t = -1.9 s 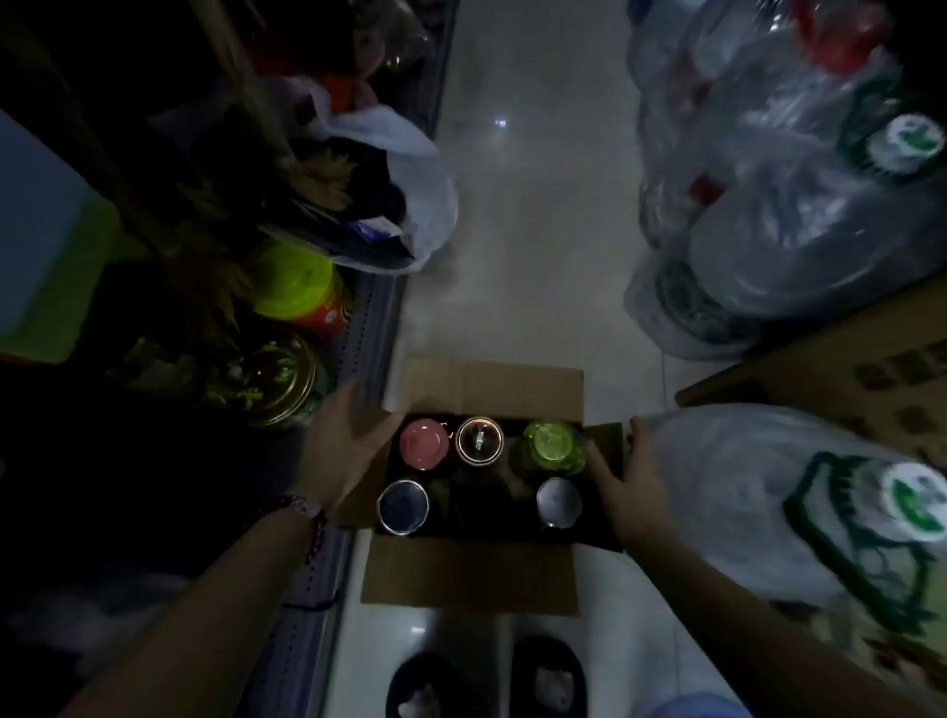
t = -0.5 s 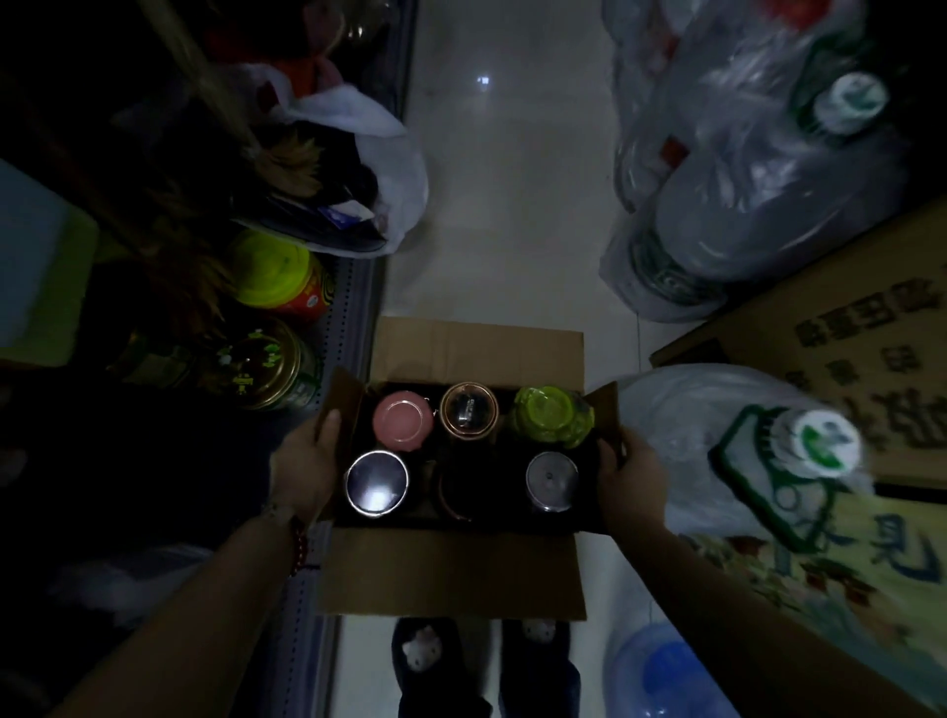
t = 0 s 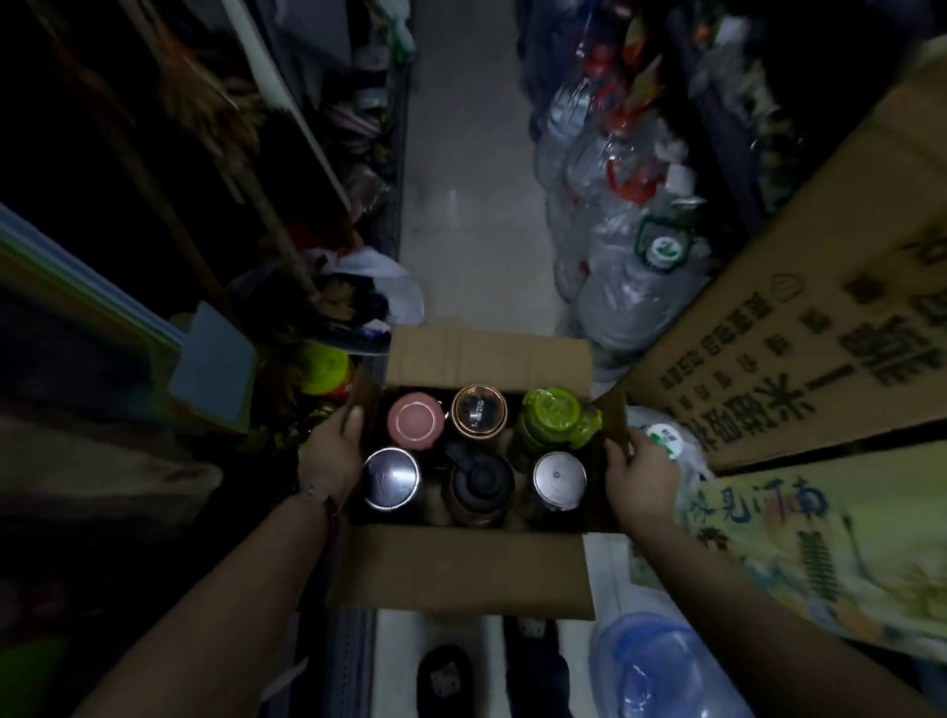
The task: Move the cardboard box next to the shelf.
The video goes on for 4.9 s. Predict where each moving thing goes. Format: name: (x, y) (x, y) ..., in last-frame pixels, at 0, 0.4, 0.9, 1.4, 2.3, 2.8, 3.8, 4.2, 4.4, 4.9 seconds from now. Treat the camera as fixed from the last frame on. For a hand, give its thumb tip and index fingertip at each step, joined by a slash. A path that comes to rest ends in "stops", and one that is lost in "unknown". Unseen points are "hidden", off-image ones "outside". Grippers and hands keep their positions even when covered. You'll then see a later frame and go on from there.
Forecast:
open cardboard box: (476, 466) (552, 546) outside outside hidden hidden hidden hidden hidden hidden
red thermos with black label: (416, 423) (471, 443) (898, 706) outside hidden hidden hidden hidden hidden hidden
gold thermos: (479, 415) (570, 452) outside outside hidden hidden hidden hidden hidden hidden
clear leaf-print bottle with black and orange lid: (479, 486) (556, 571) outside outside hidden hidden hidden hidden hidden hidden
clear glass bottle with silver lid: (558, 483) (680, 587) outside outside hidden hidden hidden hidden hidden hidden
dark navy thermos: (391, 480) (418, 530) outside outside hidden hidden hidden hidden hidden hidden
lime green water bottle: (555, 420) (685, 481) outside outside hidden hidden hidden hidden hidden hidden
left hand: (358, 412)/(355, 404) (393, 402)/(391, 397) (745, 523)/(682, 514) outside unknown
right hand: (613, 442)/(615, 442) (789, 536)/(781, 517) outside unknown

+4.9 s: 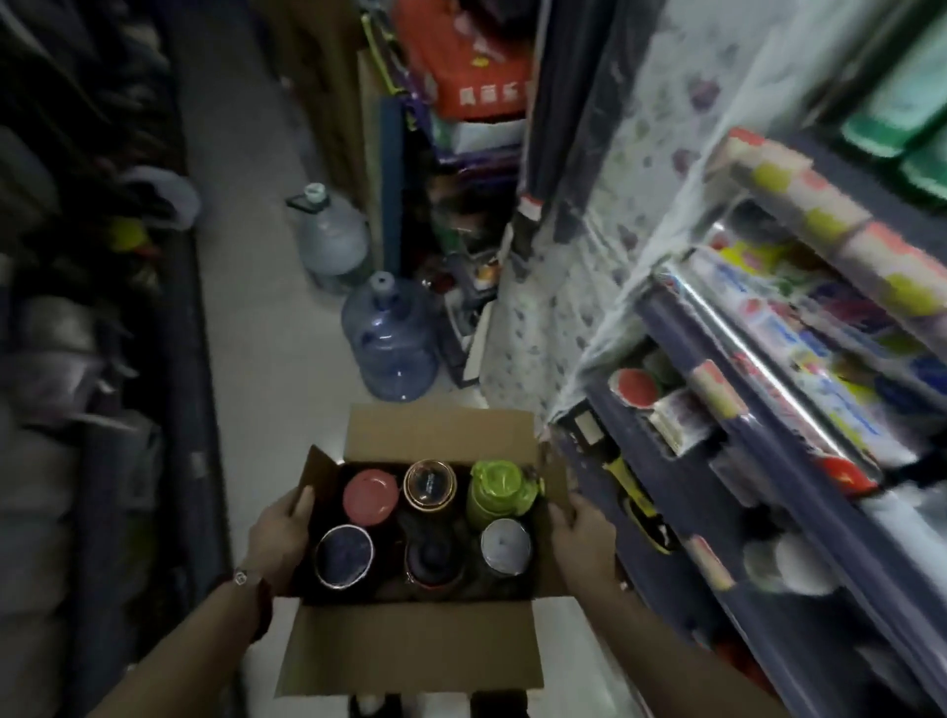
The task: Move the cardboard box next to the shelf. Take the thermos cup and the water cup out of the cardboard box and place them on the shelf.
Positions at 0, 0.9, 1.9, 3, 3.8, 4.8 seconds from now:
open cardboard box: (426, 540) (344, 538) (361, 532) stops
red thermos with black label: (371, 499) (308, 533) (322, 528) (322, 528) (308, 523) (222, 311)
gold thermos: (429, 490) (342, 511) (354, 510) (354, 510) (355, 505) (321, 320)
clear leaf-print bottle with black and orange lid: (434, 558) (353, 545) (362, 543) (362, 543) (362, 543) hidden
clear glass bottle with silver lid: (505, 548) (393, 524) (393, 515) (393, 515) (393, 515) hidden
dark navy thermos: (345, 558) (305, 571) (320, 565) (320, 565) (320, 565) hidden
lime green water bottle: (500, 491) (381, 494) (378, 493) (378, 493) (378, 493) hidden
left hand: (310, 492)/(318, 498) (265, 544)/(272, 545) (274, 552)/(267, 558) (332, 529)/(316, 506) (324, 523)/(298, 505) (238, 235)/(227, 200)
right hand: (552, 507)/(550, 507) (417, 489)/(417, 486) (434, 489)/(442, 491) (336, 514)/(337, 493) (341, 521)/(348, 486) (269, 235)/(340, 188)

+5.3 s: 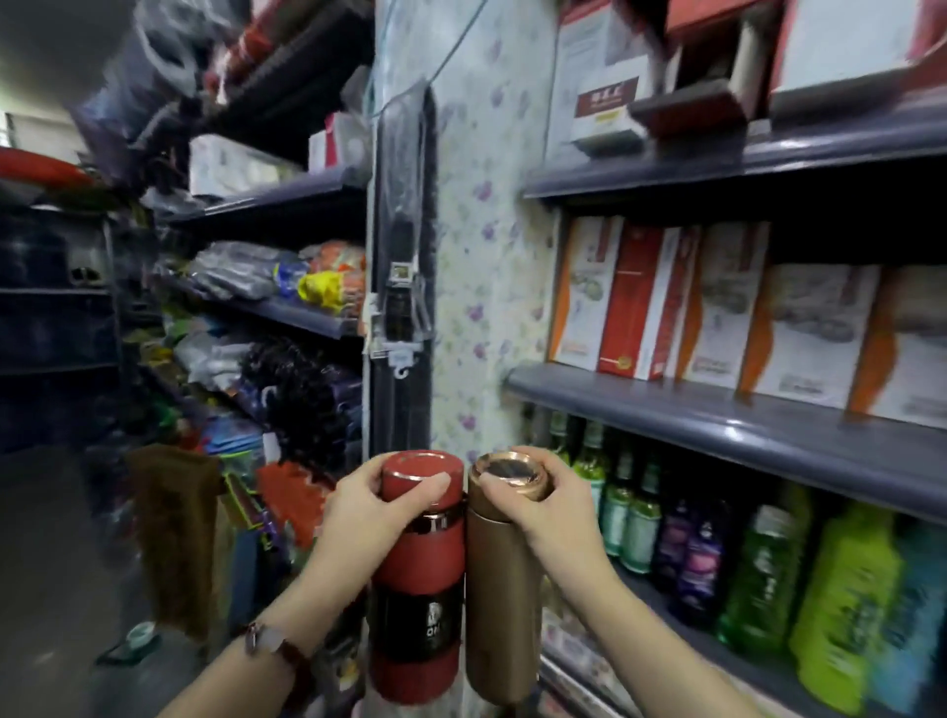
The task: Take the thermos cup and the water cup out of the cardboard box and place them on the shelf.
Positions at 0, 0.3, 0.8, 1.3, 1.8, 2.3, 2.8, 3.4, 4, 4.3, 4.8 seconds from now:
red thermos with black label: (419, 574) (561, 487) (696, 307) (734, 306) (730, 323) (727, 330) (725, 315) stops
gold thermos: (503, 577) (657, 506) (811, 322) (840, 302) (829, 328) (819, 327) (823, 315) stops
left hand: (446, 483)/(437, 460) (599, 393)/(580, 376) (746, 212)/(724, 188) (795, 236)/(764, 202) (788, 212)/(752, 236) (781, 219)/(730, 238) (713, 273)/(703, 270) (515, 445)/(499, 453) outside outside outside
right hand: (475, 484)/(495, 465) (638, 385)/(650, 378) (815, 180)/(853, 176) (833, 205)/(892, 174) (817, 201)/(865, 208) (819, 204)/(855, 213) (826, 295)/(854, 271) (537, 458)/(532, 452) outside outside outside

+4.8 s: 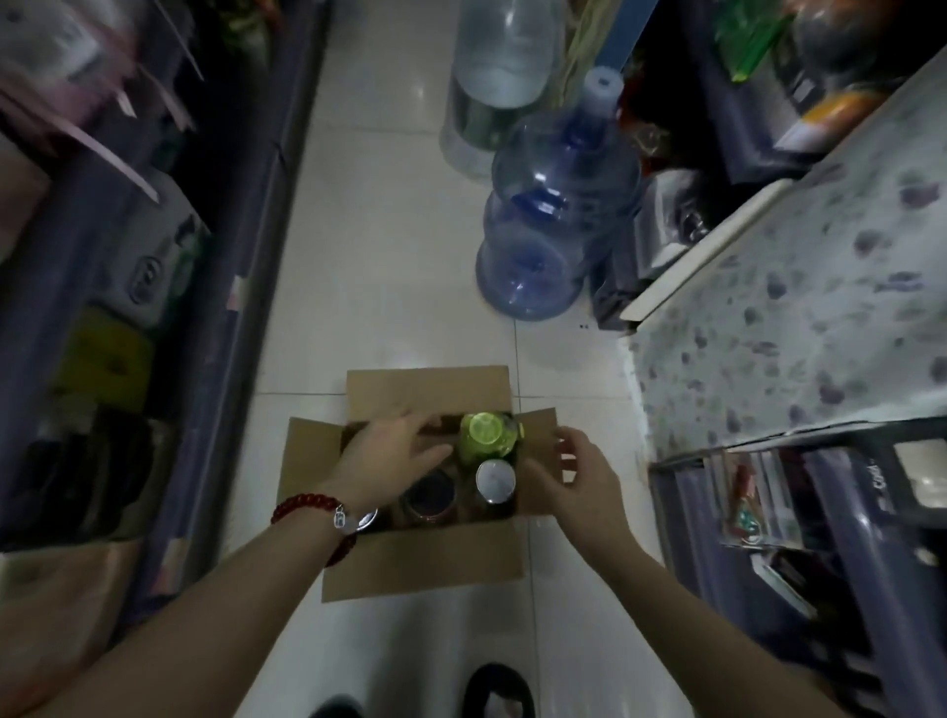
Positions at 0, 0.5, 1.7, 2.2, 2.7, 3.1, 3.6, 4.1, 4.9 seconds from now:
clear leaf-print bottle with black and orange lid: (431, 496) (431, 496) (453, 447) hidden hidden hidden hidden hidden hidden
clear glass bottle with silver lid: (494, 483) (494, 483) (523, 462) hidden hidden hidden hidden hidden hidden
left hand: (451, 444)/(441, 421) (455, 497)/(435, 453) (475, 453)/(467, 405) unknown
right hand: (524, 462)/(540, 432) (478, 491)/(511, 456) (497, 471)/(538, 427) unknown

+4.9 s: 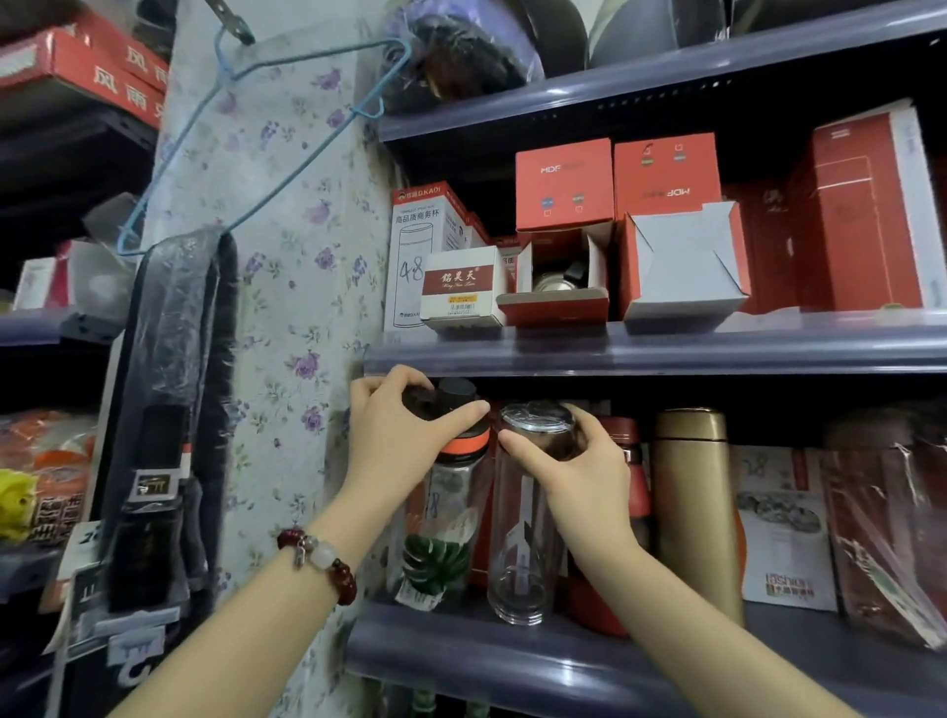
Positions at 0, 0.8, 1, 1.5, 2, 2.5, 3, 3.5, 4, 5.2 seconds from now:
clear leaf-print bottle with black and orange lid: (445, 503) (435, 502) stops
clear glass bottle with silver lid: (528, 512) (524, 512) (526, 513) (522, 513) (515, 513) (505, 502) stops
left hand: (486, 403)/(439, 388) (463, 463)/(430, 433) (471, 466)/(432, 418) (460, 430)/(424, 431) (446, 430)/(402, 430) (420, 477)/(387, 454) outside unknown
right hand: (496, 429)/(548, 399) (493, 473)/(539, 427) (495, 465)/(538, 426) (498, 455)/(546, 431) (486, 451)/(539, 438) (489, 510)/(523, 456) outside unknown

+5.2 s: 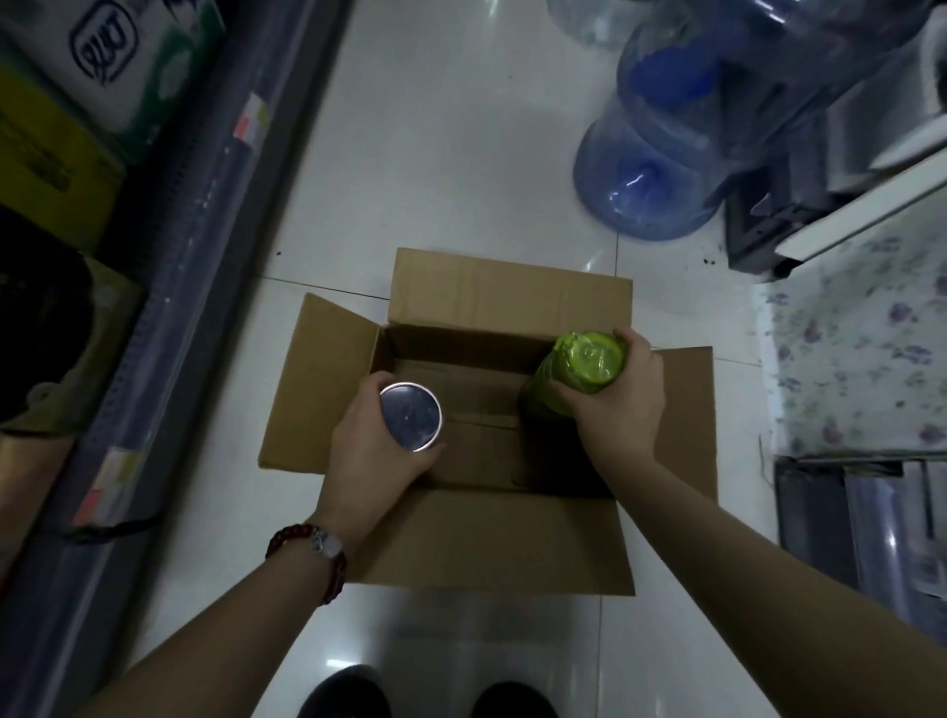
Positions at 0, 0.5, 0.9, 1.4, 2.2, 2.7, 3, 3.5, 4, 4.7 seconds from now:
dark navy thermos: (408, 417) (470, 307) hidden hidden hidden hidden hidden hidden hidden hidden
lime green water bottle: (576, 373) (676, 343) hidden hidden hidden hidden hidden hidden hidden hidden
left hand: (446, 448)/(401, 375) (533, 347)/(459, 241) unknown
right hand: (554, 383)/(614, 326) (630, 357)/(717, 285) unknown

